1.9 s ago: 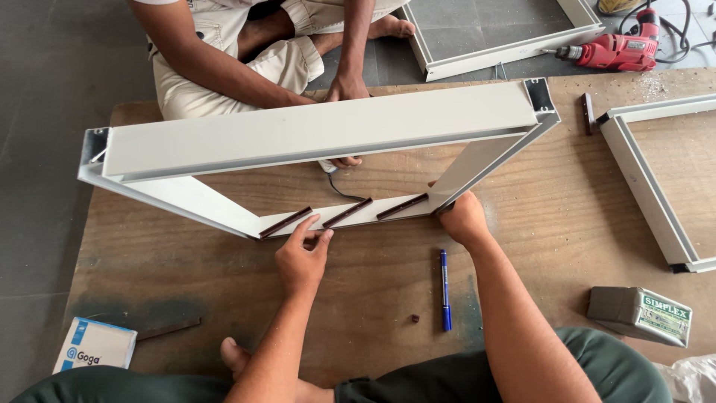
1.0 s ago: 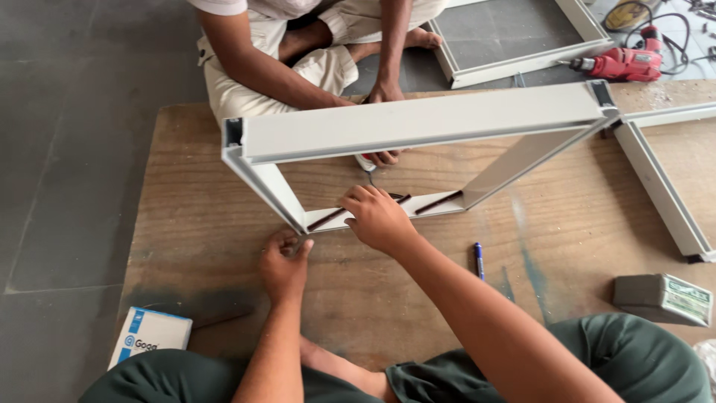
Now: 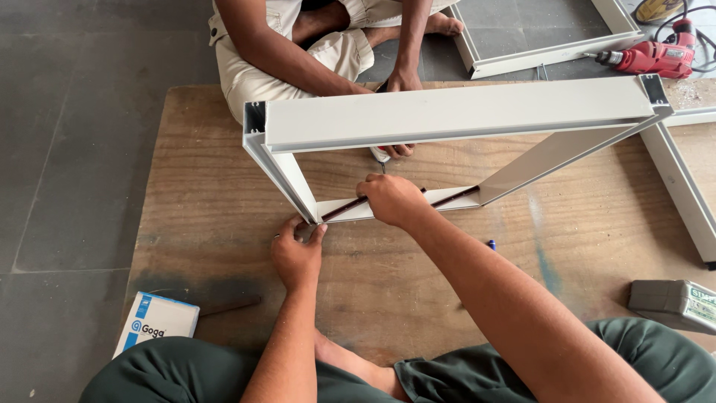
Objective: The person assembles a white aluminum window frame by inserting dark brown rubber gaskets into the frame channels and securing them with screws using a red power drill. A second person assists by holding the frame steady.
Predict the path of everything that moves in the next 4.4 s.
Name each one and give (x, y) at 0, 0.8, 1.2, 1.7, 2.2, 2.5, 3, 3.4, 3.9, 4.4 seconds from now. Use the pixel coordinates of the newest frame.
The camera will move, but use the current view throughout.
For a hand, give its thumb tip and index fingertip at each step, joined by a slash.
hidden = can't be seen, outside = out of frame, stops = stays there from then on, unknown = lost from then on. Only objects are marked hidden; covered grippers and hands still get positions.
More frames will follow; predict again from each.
right hand: (379, 196)/(362, 196) (385, 199)/(363, 195) (398, 193)/(375, 189) (390, 205)/(370, 193) (386, 199)/(366, 199) (384, 198)/(366, 200) (386, 198)/(366, 201) (388, 199)/(365, 199) (393, 202)/(378, 195) (398, 197)/(376, 195)

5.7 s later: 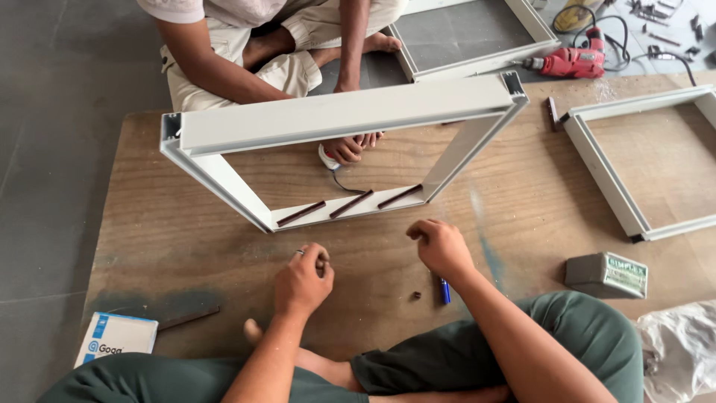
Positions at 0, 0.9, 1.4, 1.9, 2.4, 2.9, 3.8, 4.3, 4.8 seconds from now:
left hand: (325, 263)/(321, 257) (325, 257)/(316, 247) (323, 255)/(316, 242) (338, 236)/(335, 241) (344, 231)/(342, 242) (342, 231)/(341, 242) (341, 229)/(340, 241) (342, 230)/(339, 242) (342, 235)/(339, 246)
right hand: (426, 237)/(411, 231) (420, 235)/(407, 229) (423, 233)/(410, 225) (400, 191)/(380, 181) (406, 199)/(385, 197) (404, 200)/(382, 198) (403, 201)/(380, 196) (402, 201)/(379, 197) (409, 175)/(385, 169)

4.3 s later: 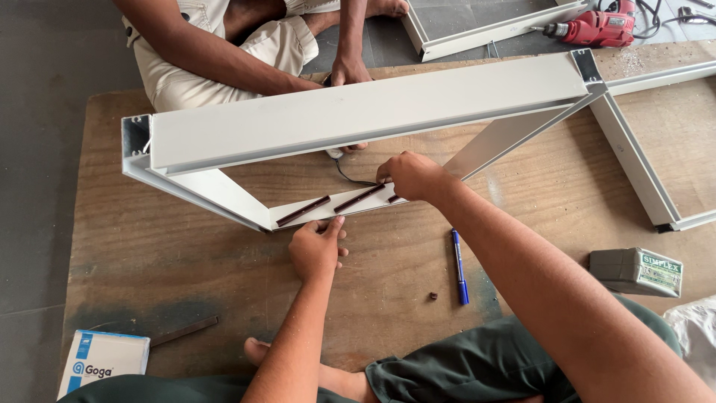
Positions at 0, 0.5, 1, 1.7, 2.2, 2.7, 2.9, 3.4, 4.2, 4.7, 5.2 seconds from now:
dark brown gasket strip: (394, 198) (394, 198) (394, 198) (411, 188) (408, 189) (407, 188) (408, 189) (411, 180) stops
left hand: (342, 217)/(339, 230) (342, 223)/(340, 234) (345, 225)/(335, 230) (342, 228)/(332, 232) (342, 229)/(333, 233) (340, 229)/(333, 236) (340, 229)/(333, 235) (319, 239)/(323, 240) (259, 244)/(268, 244) (272, 245)/(280, 246) (267, 254)/(274, 255)
right hand: (405, 183)/(380, 180) (413, 156)/(386, 150) (431, 215)/(420, 207) (415, 208)/(410, 188) (416, 208)/(410, 183) (415, 206)/(409, 183) (417, 205)/(407, 186) (419, 211)/(414, 212) (421, 220)/(413, 219) (418, 220)/(412, 217) (400, 234)/(414, 241)

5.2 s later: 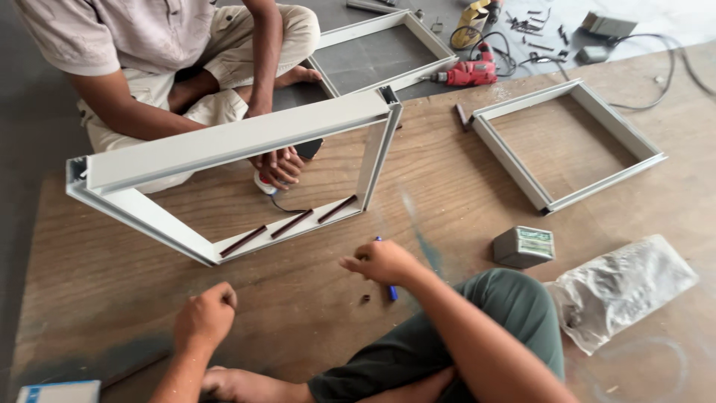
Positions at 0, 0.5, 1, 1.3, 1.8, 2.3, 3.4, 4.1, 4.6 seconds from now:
grey plastic screw box: (507, 246) (510, 249) (328, 271) (296, 311) (326, 304) (385, 260) (451, 213) stops
grey box lid with green label: (535, 243) (528, 243) (338, 261) (297, 304) (335, 278) (420, 223) (431, 225) stops
left hand: (226, 303)/(233, 304) (234, 312)/(237, 306) (323, 320)/(298, 270) (319, 331)/(300, 289) (331, 322)/(318, 279) (383, 295)/(363, 250) (426, 256)/(411, 218) stops
right hand: (345, 262)/(362, 268) (512, 268)/(512, 226) (341, 295)/(342, 256) (317, 329)/(318, 293) (356, 296)/(335, 268) (419, 206)/(429, 225) (455, 235)/(431, 212) (452, 233)/(428, 213) (450, 231)/(430, 211)

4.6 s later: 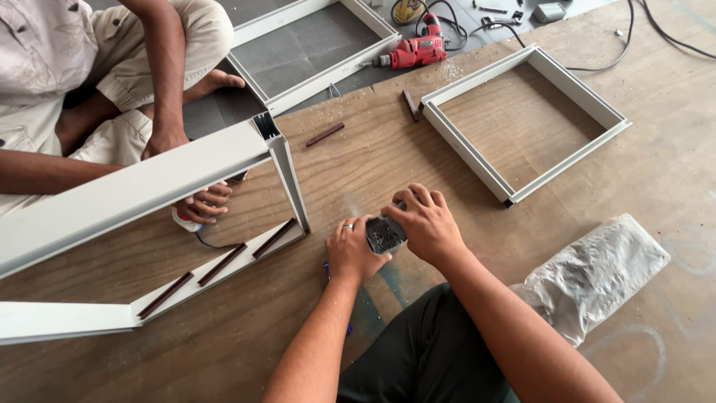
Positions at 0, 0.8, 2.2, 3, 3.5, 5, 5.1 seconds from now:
grey plastic screw box: (404, 215) (401, 218) (430, 196) stops
dark brown gasket strip: (166, 294) (166, 294) (166, 294) (173, 289) (182, 285) (161, 291) (161, 291)
left hand: (389, 258)/(369, 218) (388, 258)/(368, 216) (183, 338)/(162, 326) (206, 325)/(175, 310) stops
right hand: (409, 229)/(385, 211) (412, 228)/(389, 209) (289, 276)/(283, 268) (200, 308)/(193, 287) (202, 305)/(193, 283) (201, 323)/(198, 304) (214, 324)/(209, 311)

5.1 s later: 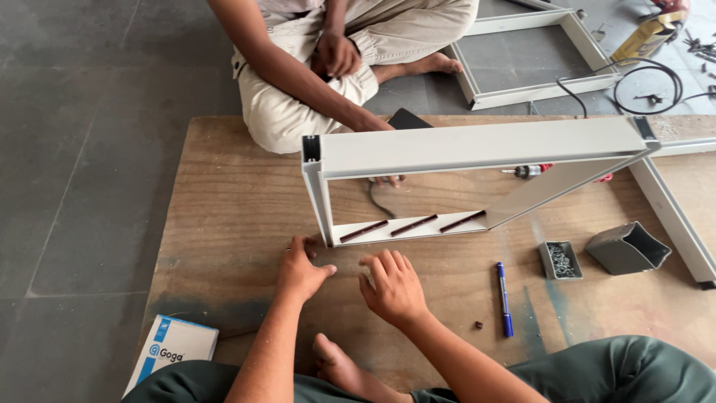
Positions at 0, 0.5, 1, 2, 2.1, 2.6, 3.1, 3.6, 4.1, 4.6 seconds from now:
red power drill: (541, 169) (541, 169) (541, 169) outside outside (630, 248) (647, 200) (672, 218) (635, 215) outside
left hand: (333, 269)/(310, 244) (321, 263)/(298, 245) (389, 297)/(366, 295) (508, 307)/(485, 306) (561, 286)/(538, 279) (585, 217)/(567, 213) (495, 174)/(504, 169) (427, 175)/(437, 181) (529, 240)/(531, 236) (458, 264)/(461, 256)
right hand: (362, 276)/(364, 262) (440, 278)/(441, 274) (568, 201)/(566, 183) (709, 230)/outside (697, 268)/outside (574, 254)/(599, 238) (555, 206)/(586, 183) (563, 221)/(601, 197) (550, 234)/(603, 212) (652, 306)/outside

